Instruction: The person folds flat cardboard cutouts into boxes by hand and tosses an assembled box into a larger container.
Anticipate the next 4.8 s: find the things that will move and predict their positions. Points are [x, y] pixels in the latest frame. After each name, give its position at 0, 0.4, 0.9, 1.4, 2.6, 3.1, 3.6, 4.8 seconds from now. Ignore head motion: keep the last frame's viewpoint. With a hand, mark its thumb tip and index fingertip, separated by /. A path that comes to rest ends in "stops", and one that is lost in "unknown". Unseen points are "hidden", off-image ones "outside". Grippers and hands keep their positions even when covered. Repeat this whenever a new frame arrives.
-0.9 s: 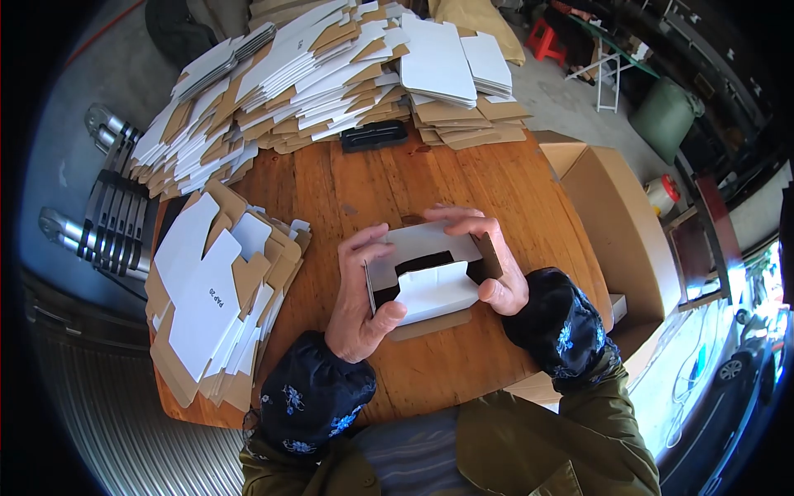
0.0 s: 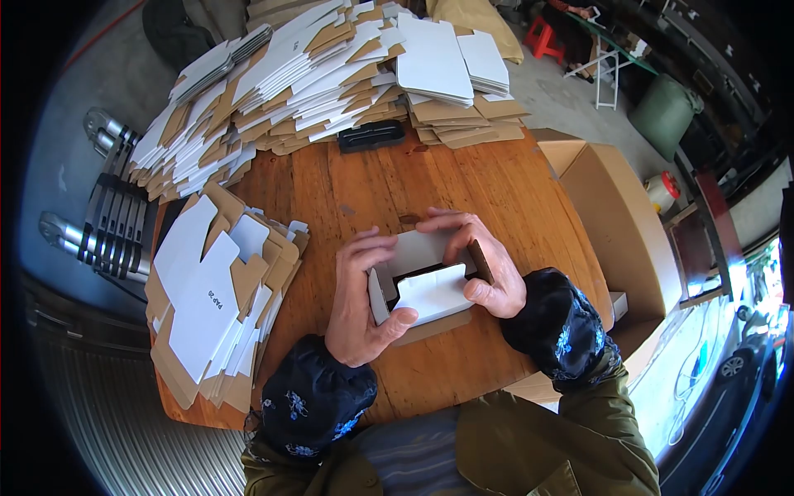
left hand: [423, 320]/[389, 253] [421, 338]/[388, 246] [403, 300]/[399, 250] [420, 322]/[419, 274] [405, 309]/[413, 259] [402, 303]/[403, 272] [411, 307]/[382, 238] [408, 301]/[409, 277]
right hand: [457, 299]/[452, 262] [461, 323]/[451, 291] [473, 334]/[457, 314] [502, 313]/[432, 249] [455, 285]/[423, 238] [452, 284]/[428, 225] [443, 288]/[433, 214] [457, 257]/[441, 230]

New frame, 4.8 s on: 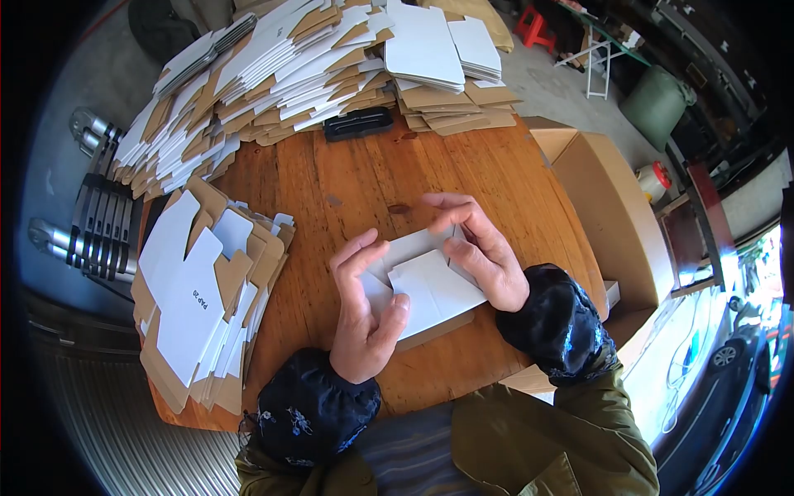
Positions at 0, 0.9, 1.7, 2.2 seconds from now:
left hand: [399, 296]/[400, 270] [400, 298]/[396, 290] [416, 308]/[382, 247] [321, 241]/[371, 240]
right hand: [449, 248]/[432, 221] [443, 260]/[437, 280] [505, 202]/[466, 220] [474, 224]/[440, 192]

